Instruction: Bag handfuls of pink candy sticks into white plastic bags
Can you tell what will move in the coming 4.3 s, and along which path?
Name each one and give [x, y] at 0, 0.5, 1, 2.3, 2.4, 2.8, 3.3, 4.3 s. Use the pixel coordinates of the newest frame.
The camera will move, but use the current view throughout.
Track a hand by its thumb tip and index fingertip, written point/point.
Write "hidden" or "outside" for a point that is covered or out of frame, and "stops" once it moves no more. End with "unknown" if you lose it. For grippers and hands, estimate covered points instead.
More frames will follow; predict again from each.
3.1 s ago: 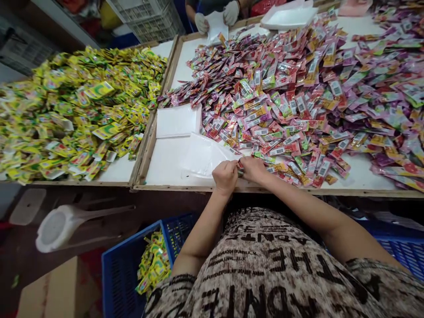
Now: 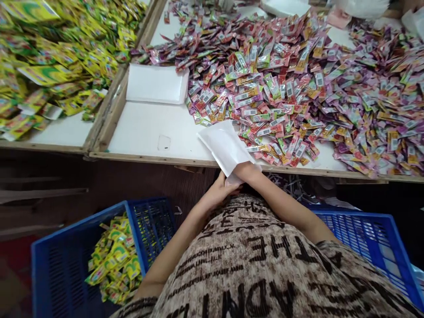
white plastic bag: [227, 149] [231, 149] [230, 147] [222, 144] [222, 144] [219, 145] outside hidden
left hand: [237, 187]/[234, 171] [238, 161]/[243, 156] [232, 175]/[228, 152] [210, 156]/[205, 160] [210, 156]/[204, 158] [207, 152]/[202, 149] [207, 142]/[207, 144] [211, 143]/[213, 145]
right hand: [231, 166]/[223, 165] [258, 167]/[251, 167] [229, 177]/[226, 181] [238, 152]/[246, 160] [238, 153]/[246, 158] [233, 153]/[234, 155] outside [242, 107]/[243, 103]

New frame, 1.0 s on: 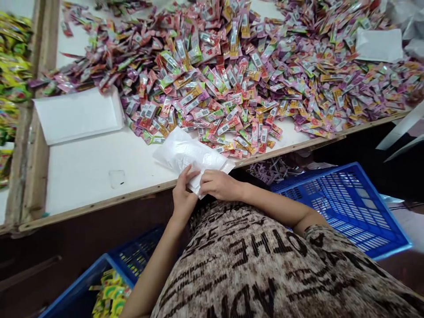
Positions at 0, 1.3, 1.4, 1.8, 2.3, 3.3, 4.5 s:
white plastic bag: [191, 159] [183, 159] [183, 158] [176, 163] outside hidden hidden
left hand: [203, 186]/[191, 165] [174, 176]/[172, 181] [174, 175]/[169, 179] [164, 175]/[160, 173] [167, 161]/[168, 163] [171, 161]/[176, 162] [189, 153]/[191, 152]
right hand: [199, 191]/[199, 196] [203, 161]/[214, 165] [203, 161]/[213, 164] [190, 168]/[196, 167] outside [189, 112]/[190, 107] [268, 125]/[271, 127]

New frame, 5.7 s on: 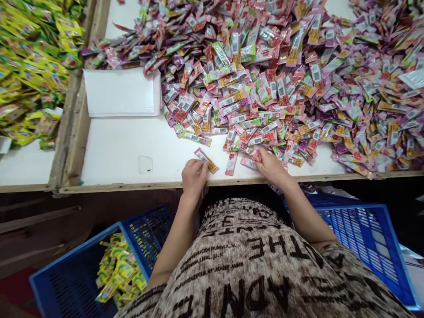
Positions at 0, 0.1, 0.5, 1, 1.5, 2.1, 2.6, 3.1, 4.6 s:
handful of pink and green candy sticks: [254, 155] [257, 158] [247, 161] [234, 164] [241, 168] [212, 155] [192, 161] [193, 159] [218, 158]
left hand: [207, 162]/[207, 166] [207, 162]/[207, 167] [207, 163]/[208, 167] [231, 170]/[230, 163] [252, 180]/[250, 153] [229, 156]/[221, 161] [196, 155]/[197, 163] [198, 154]/[198, 162] [229, 165]/[227, 148]
right hand: [258, 162]/[255, 156] [255, 162]/[252, 157] [246, 165]/[245, 164] [234, 171]/[235, 169] [237, 178]/[237, 163] [281, 153]/[279, 153] [297, 132]/[298, 132] [280, 121]/[288, 112] [227, 158]/[230, 152]

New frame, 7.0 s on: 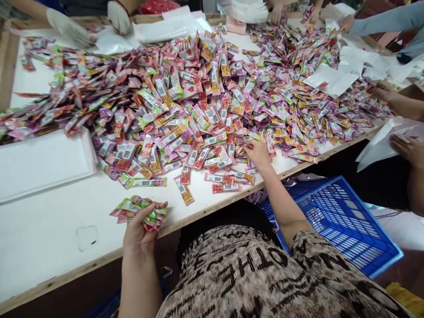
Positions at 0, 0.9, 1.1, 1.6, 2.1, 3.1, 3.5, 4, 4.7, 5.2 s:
handful of pink and green candy sticks: [140, 212] [143, 211] [144, 210] [144, 210] [144, 210] [145, 214] [157, 215] [155, 211] [101, 228] [66, 248]
left hand: [157, 204]/[150, 200] [160, 204]/[153, 200] [161, 204]/[154, 200] [161, 204]/[154, 199] [161, 204]/[155, 199] [169, 209]/[163, 203] [178, 212]/[170, 198] [177, 211]/[162, 190] [120, 215]/[111, 211] [84, 231]/[87, 230]
right hand: [245, 146]/[246, 147] [259, 139]/[267, 142] [255, 141]/[263, 141] [258, 145]/[266, 147] unknown

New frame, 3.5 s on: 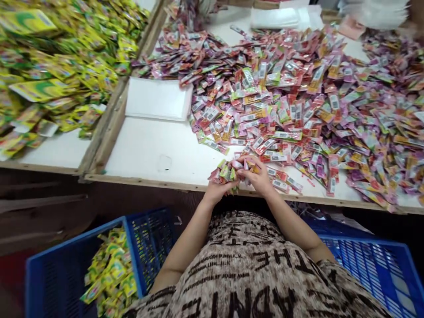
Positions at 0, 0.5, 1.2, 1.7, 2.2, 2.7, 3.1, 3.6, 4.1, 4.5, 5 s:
handful of pink and green candy sticks: [225, 174] [224, 170] [184, 162] [160, 163] [163, 162] [178, 163] [182, 163] [186, 163] stops
left hand: [241, 181]/[235, 167] [238, 179]/[232, 157] [199, 160]/[192, 154] [173, 158]/[172, 159] [176, 158]/[173, 156] [191, 161]/[188, 157] [192, 161]/[188, 157] [199, 162]/[197, 157] [200, 162]/[198, 157] stops
right hand: [238, 172]/[239, 163] [228, 158]/[220, 144] [214, 157]/[211, 149] [213, 81]/[209, 67] [264, 107]/[251, 99] [316, 146]/[305, 143] [282, 136]/[282, 135] [281, 121]/[275, 117] [311, 111]/[314, 111] [289, 121]/[296, 120] [272, 117]/[282, 115]

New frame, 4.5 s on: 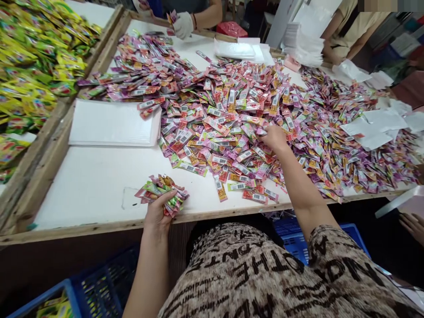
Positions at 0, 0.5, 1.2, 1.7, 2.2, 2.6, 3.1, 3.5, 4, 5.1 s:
handful of pink and green candy sticks: [162, 193] [163, 193] [165, 194] [193, 199] [190, 202] [186, 196] [199, 186] [219, 181] [226, 189] [220, 177]
white plastic bag: [115, 123] [115, 123] [115, 123] [115, 123] [115, 123] [115, 123] [115, 123] [116, 124] [129, 160] [176, 188]
stack of white plastic bags: [115, 125] [115, 125] [115, 125] [115, 125] [115, 125] [115, 125] [115, 125] [115, 125] [115, 164] [121, 196]
left hand: [179, 191]/[177, 186] [179, 192]/[177, 187] [180, 192]/[178, 188] [209, 206]/[204, 190] [207, 213]/[195, 186] [200, 196]/[192, 185] [210, 206]/[208, 183] [160, 133]/[147, 124] [165, 169]/[154, 166] [209, 187]/[211, 186]
right hand: [259, 139]/[264, 138] [244, 137]/[253, 134] [243, 153]/[246, 148] [232, 186]/[236, 181] [185, 229]/[189, 175] [186, 229]/[191, 172] [199, 201]/[200, 174] [211, 189]/[217, 176] [219, 199]/[223, 183] [216, 191]/[222, 164]

